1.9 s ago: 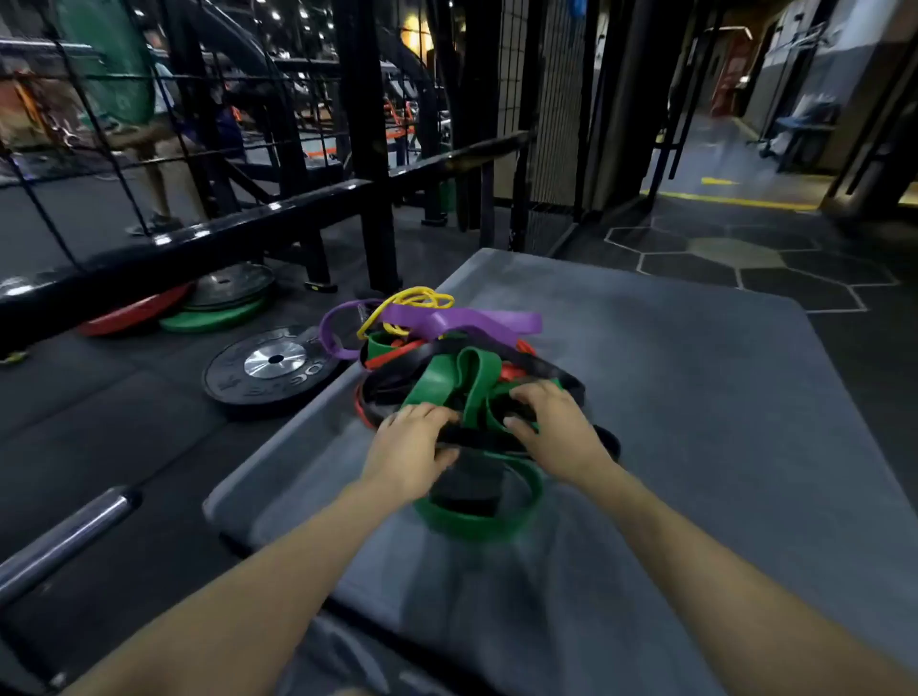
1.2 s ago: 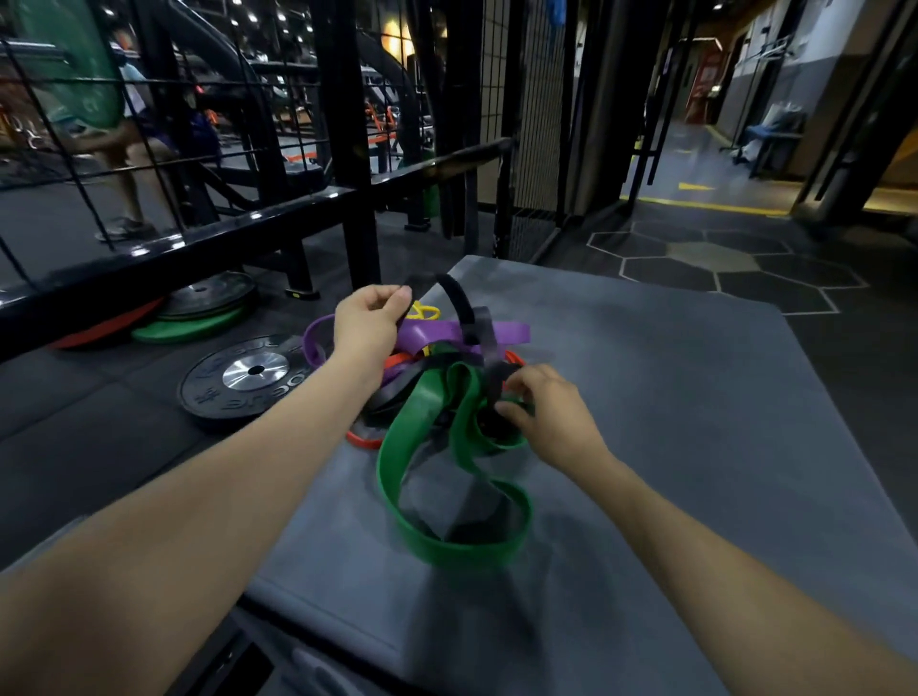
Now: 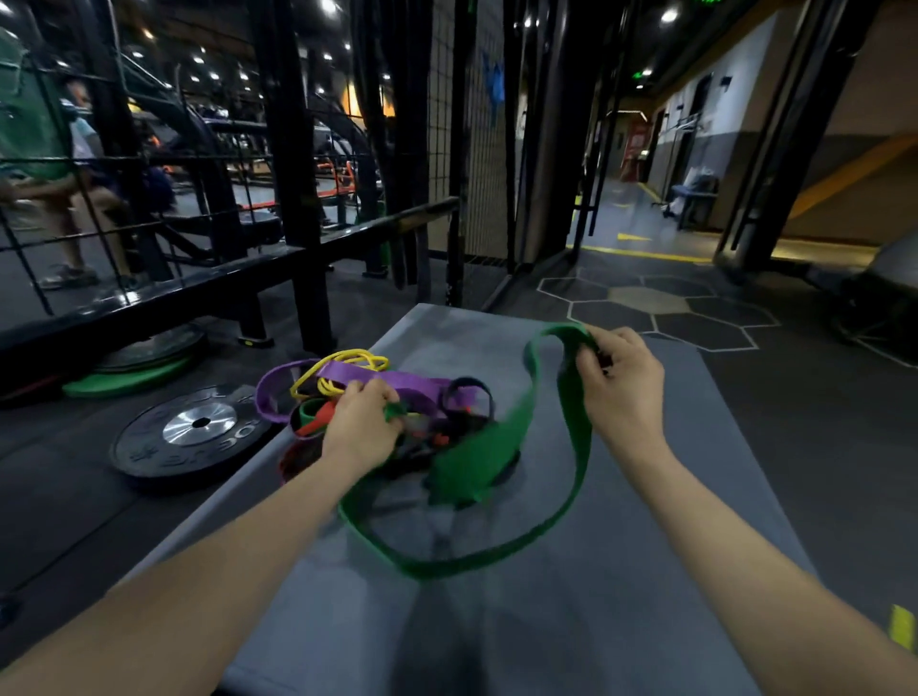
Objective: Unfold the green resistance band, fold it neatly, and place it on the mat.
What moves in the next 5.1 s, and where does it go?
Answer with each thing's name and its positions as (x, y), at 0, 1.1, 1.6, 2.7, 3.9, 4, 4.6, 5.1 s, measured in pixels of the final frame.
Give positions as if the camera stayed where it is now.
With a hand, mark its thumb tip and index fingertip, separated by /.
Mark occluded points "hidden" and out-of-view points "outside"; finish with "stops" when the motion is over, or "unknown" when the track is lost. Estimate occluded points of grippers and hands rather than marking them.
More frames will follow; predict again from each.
green resistance band: (495, 452) (489, 434) (521, 438) (541, 530) (518, 512) (520, 529) (522, 563) (521, 557)
black resistance band: (430, 431) (403, 484) (403, 484) (414, 466) (405, 454) (404, 461) (399, 462) (402, 475)
red resistance band: (323, 423) (323, 423) (323, 423) (323, 423) (372, 425) (376, 444) (328, 448) (328, 448)
left hand: (395, 421)/(390, 403) (487, 397)/(483, 392) (516, 389)/(503, 372) (433, 493)/(433, 474) (362, 378)/(351, 398) (357, 410)/(342, 421) (422, 499)/(413, 456) (381, 485)/(362, 472)
right hand: (588, 343)/(570, 332) (484, 391)/(489, 364) (507, 341)/(524, 365) (494, 475)/(493, 472) (541, 381)/(544, 365) (542, 434)/(546, 415) (429, 496)/(447, 500) (411, 554)/(436, 502)

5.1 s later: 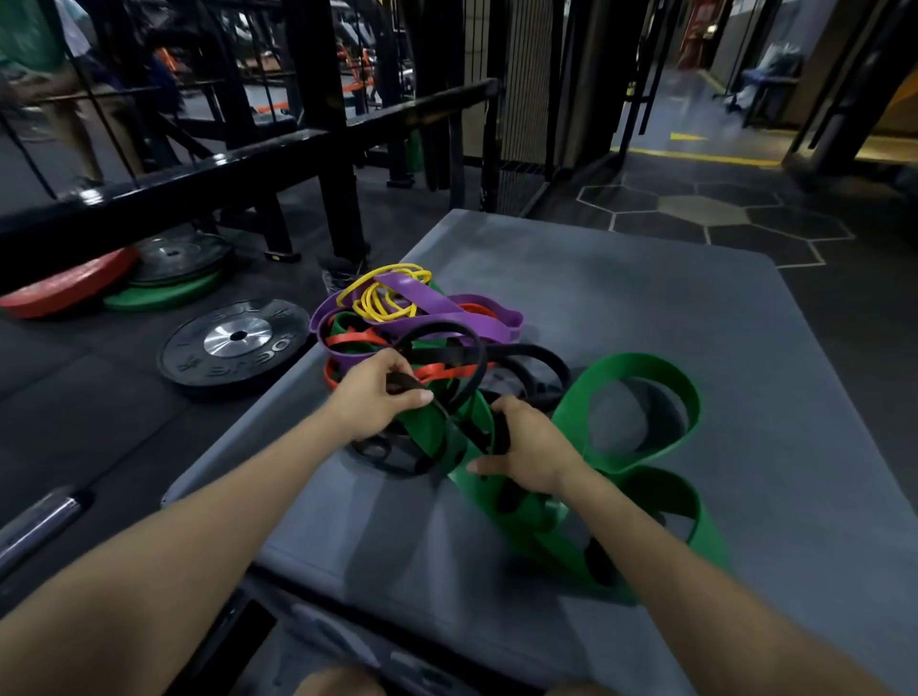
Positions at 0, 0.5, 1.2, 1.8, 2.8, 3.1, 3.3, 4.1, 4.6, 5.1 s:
green resistance band: (581, 474) (590, 465) (551, 425) (553, 425) (554, 393) (535, 391) (527, 352) (596, 418) (634, 472) (615, 456)
black resistance band: (452, 387) (452, 376) (417, 334) (398, 428) (417, 416) (404, 420) (425, 397) (430, 485) (437, 490) (437, 473)
red resistance band: (387, 359) (387, 359) (380, 346) (396, 330) (392, 385) (388, 388) (418, 318) (475, 385) (488, 374) (502, 324)
purple resistance band: (423, 313) (423, 313) (423, 313) (423, 313) (347, 323) (362, 336) (364, 310) (392, 376) (439, 340) (439, 340)
thin yellow resistance band: (382, 294) (382, 294) (382, 294) (382, 294) (382, 294) (404, 305) (419, 313) (380, 310) (418, 326) (418, 326)
left hand: (431, 397)/(410, 383) (465, 397)/(460, 386) (396, 261)/(395, 277) (446, 326)/(427, 287) (475, 331)/(465, 286) (436, 269)/(447, 265) (349, 134)/(375, 141) (507, 266)/(522, 255) (508, 343)/(504, 311) (503, 263)/(496, 278)
right hand: (465, 466)/(488, 416) (478, 449)/(486, 420) (484, 328)/(488, 299) (502, 350)/(501, 320) (540, 248)/(543, 267) (551, 232)/(551, 249) (632, 184)/(622, 197) (558, 228)/(521, 292) (642, 410)/(591, 404) (587, 361)/(600, 366)

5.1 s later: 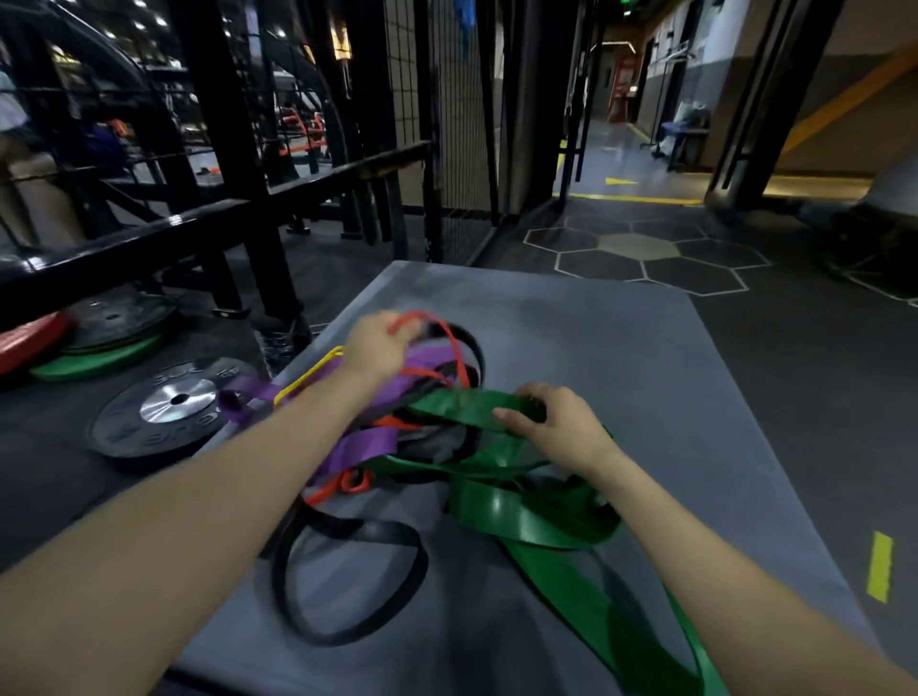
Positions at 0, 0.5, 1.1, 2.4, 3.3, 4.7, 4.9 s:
green resistance band: (531, 502) (514, 492) (524, 509) (524, 502) (524, 502) (490, 473) (511, 468)
black resistance band: (351, 538) (305, 498) (338, 534) (367, 490) (475, 331) (399, 428) (399, 428)
red resistance band: (409, 380) (324, 366) (358, 418) (450, 397) (423, 421) (443, 416) (443, 416)
purple resistance band: (351, 416) (351, 416) (351, 416) (351, 416) (351, 416) (315, 419) (337, 418)
thin yellow resistance band: (311, 376) (311, 376) (311, 376) (311, 376) (311, 376) (328, 391) (378, 404)
left hand: (416, 319)/(413, 333) (261, 242)/(273, 259) (338, 415)/(331, 430) (419, 485)/(414, 454) (436, 288)/(452, 248) (394, 396)/(403, 361) (380, 365)/(384, 368)
right hand: (495, 410)/(512, 413) (504, 356)/(508, 343) (460, 417)/(453, 387) (486, 389)/(483, 358) (500, 371)/(521, 393) (476, 315)/(460, 289) (516, 306)/(500, 281)

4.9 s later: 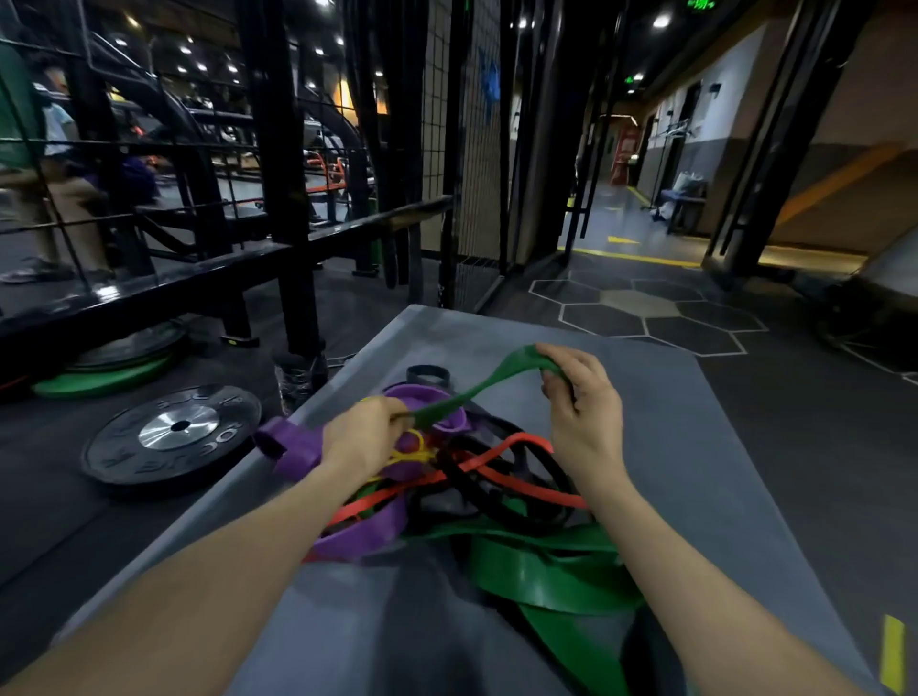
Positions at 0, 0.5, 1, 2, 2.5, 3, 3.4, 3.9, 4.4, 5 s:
green resistance band: (545, 531) (466, 496) (493, 526) (523, 589) (473, 603) (424, 581) (479, 582) (469, 575) (409, 588) (438, 579)
red resistance band: (466, 474) (466, 474) (405, 507) (439, 490) (439, 490) (439, 490) (439, 490) (417, 488) (330, 507) (344, 490)
purple resistance band: (366, 466) (333, 487) (295, 490) (253, 542) (244, 513) (316, 446) (285, 481) (270, 460) stops
thin yellow resistance band: (402, 452) (251, 490) stops
left hand: (404, 412)/(407, 415) (383, 298)/(376, 321) (413, 500)/(390, 455) (264, 520)/(263, 531) (237, 520)/(242, 547) (232, 497)/(229, 526) (226, 517)/(221, 555) (269, 543)/(277, 507) (235, 474)/(264, 450) (341, 486)/(332, 436)
right hand: (547, 368)/(533, 343) (389, 380)/(434, 323) (453, 377)/(479, 360) (340, 564)/(353, 579) (318, 573)/(319, 526) (417, 362)/(420, 366) (331, 540)/(322, 529) (367, 570)/(341, 544) (337, 437)/(342, 430) (353, 410)/(355, 408)

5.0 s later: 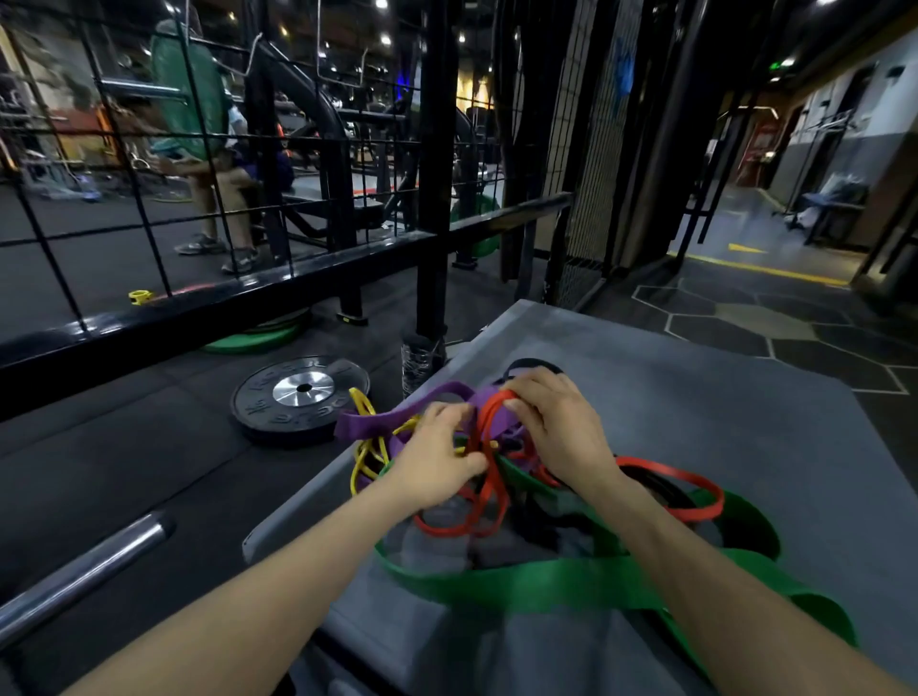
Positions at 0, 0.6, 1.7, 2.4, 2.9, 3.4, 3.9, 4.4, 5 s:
green resistance band: (588, 574) (588, 574) (588, 574) (588, 574) (634, 596) (667, 627) outside outside outside
red resistance band: (488, 466) (478, 425) (523, 395) (546, 483) (518, 490) stops
left hand: (485, 463)/(473, 415) (481, 351)/(476, 368) (479, 341)/(475, 342) (514, 452)/(524, 439) (597, 564)/(576, 524) (611, 619)/(599, 511) (697, 641)/(674, 562) (723, 567)/(709, 542) (596, 593)/(594, 571)
right hand: (506, 393)/(502, 392) (522, 376)/(523, 376) (570, 306)/(564, 310) (580, 458)/(583, 447) (628, 595)/(640, 514) (694, 596)/(701, 570) outside outside outside

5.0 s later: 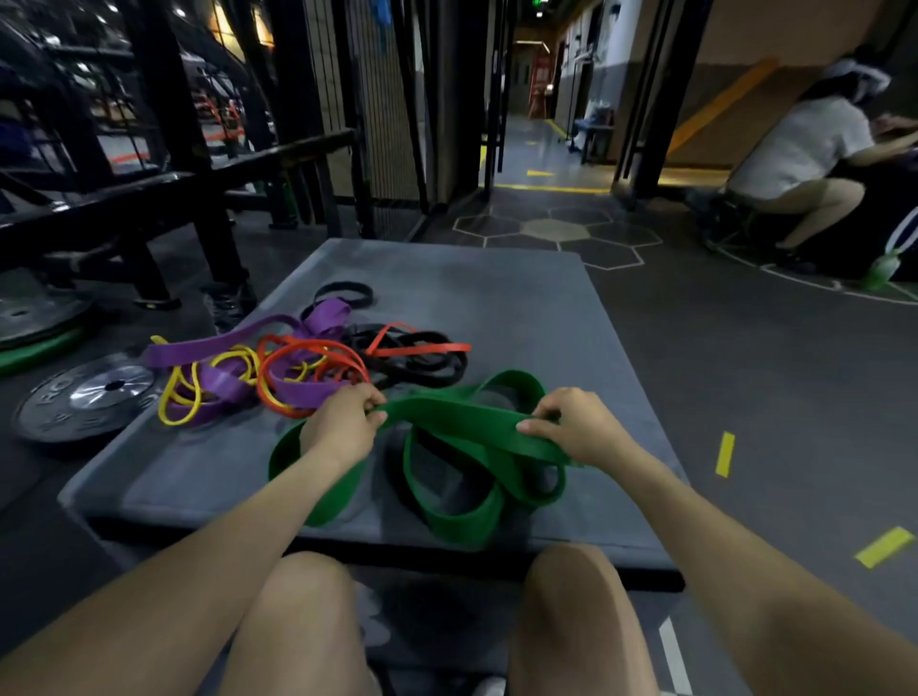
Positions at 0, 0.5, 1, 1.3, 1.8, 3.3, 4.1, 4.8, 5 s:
green resistance band: (466, 445) (487, 425) (480, 455) (479, 451) (416, 429) (419, 350) (379, 204) (401, 214) (343, 154)
left hand: (380, 409)/(379, 398) (400, 368)/(400, 362) (450, 421)/(463, 379) (453, 390)/(451, 385) (288, 318)/(275, 316) (432, 101)/(408, 74) (422, 3)/outside (419, 194)/(431, 157) (333, 108)/(360, 87)
right hand: (515, 424)/(530, 426) (549, 345)/(559, 368) (565, 433)/(580, 452) (560, 427)/(571, 442) (535, 404)/(550, 418) (472, 99)/(470, 130) outside outside outside

